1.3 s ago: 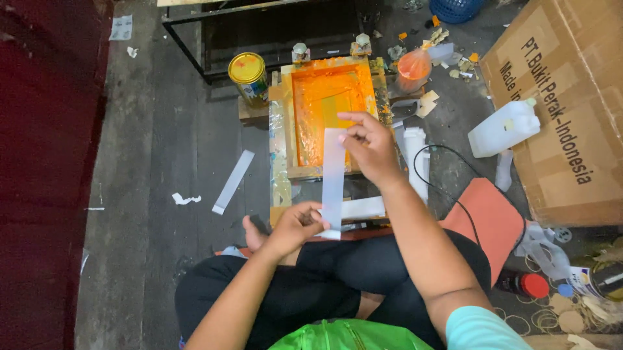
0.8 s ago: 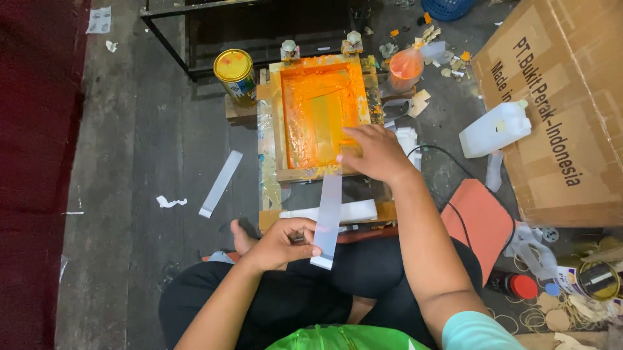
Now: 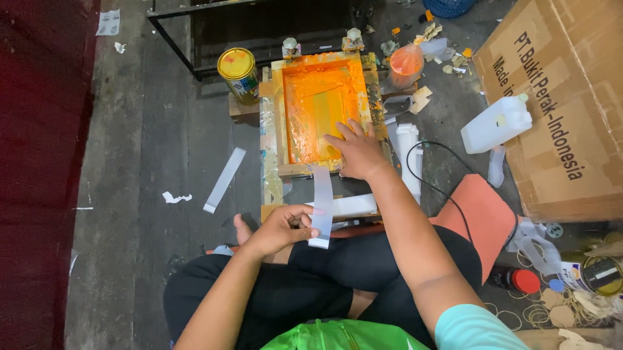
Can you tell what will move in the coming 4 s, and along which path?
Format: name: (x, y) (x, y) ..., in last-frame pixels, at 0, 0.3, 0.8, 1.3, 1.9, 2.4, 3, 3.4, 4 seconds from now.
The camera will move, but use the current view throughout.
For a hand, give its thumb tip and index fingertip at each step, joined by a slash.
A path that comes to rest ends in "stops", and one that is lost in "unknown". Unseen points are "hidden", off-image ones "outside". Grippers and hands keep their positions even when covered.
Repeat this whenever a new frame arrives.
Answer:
translucent white plastic strip: (322, 205) (324, 209) (327, 208) (314, 161) (317, 155) stops
wooden screen-printing frame with orange ink: (323, 114) (323, 113) (323, 93) stops
flat ink-stained squeegee: (335, 152) (333, 149) (363, 103) (363, 99) (363, 100) (362, 101) stops
left hand: (319, 235)/(322, 213) (320, 237)/(323, 216) (325, 228)/(326, 208) (317, 183)/(309, 166) (338, 203)/(327, 182) stops
right hand: (343, 172)/(325, 138) (343, 170)/(327, 141) (340, 131)/(338, 120) (338, 128)/(336, 119) (339, 127)/(336, 121) (338, 128)/(336, 121) (338, 128)/(334, 121) stops

